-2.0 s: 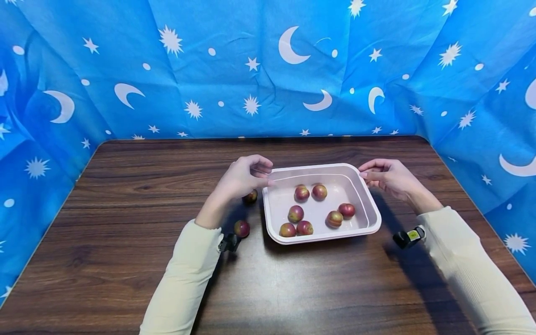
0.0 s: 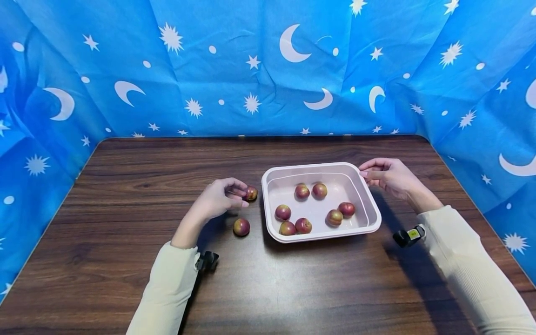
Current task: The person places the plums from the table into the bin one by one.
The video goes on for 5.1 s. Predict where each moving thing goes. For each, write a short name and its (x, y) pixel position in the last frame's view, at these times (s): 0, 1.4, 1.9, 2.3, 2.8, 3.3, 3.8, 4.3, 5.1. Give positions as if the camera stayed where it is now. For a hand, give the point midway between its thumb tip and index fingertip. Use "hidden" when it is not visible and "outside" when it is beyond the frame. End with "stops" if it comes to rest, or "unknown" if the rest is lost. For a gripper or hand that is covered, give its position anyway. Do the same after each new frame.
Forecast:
red-yellow plum: (241, 227) (241, 229) (241, 228) (242, 229) (240, 226) (238, 214) (238, 196) (249, 184) (274, 186)
left hand: (243, 197) (238, 219) (240, 219) (241, 220) (238, 217) (234, 206) (234, 188) (246, 176) (267, 176)

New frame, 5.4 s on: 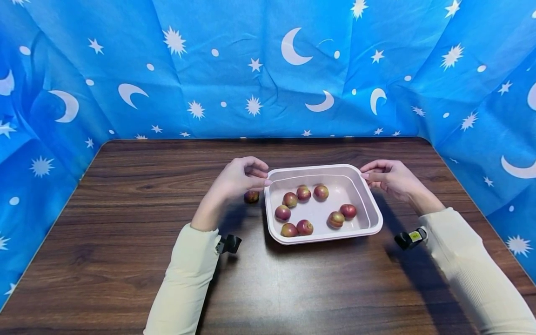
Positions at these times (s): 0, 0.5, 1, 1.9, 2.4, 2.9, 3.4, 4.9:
red-yellow plum: (251, 196) (251, 196) (251, 196) (251, 196) (251, 195) (247, 192) (248, 187) (275, 178)
left hand: (265, 176) (254, 176) (248, 179) (248, 188) (247, 188) (243, 185) (243, 180) (271, 171)

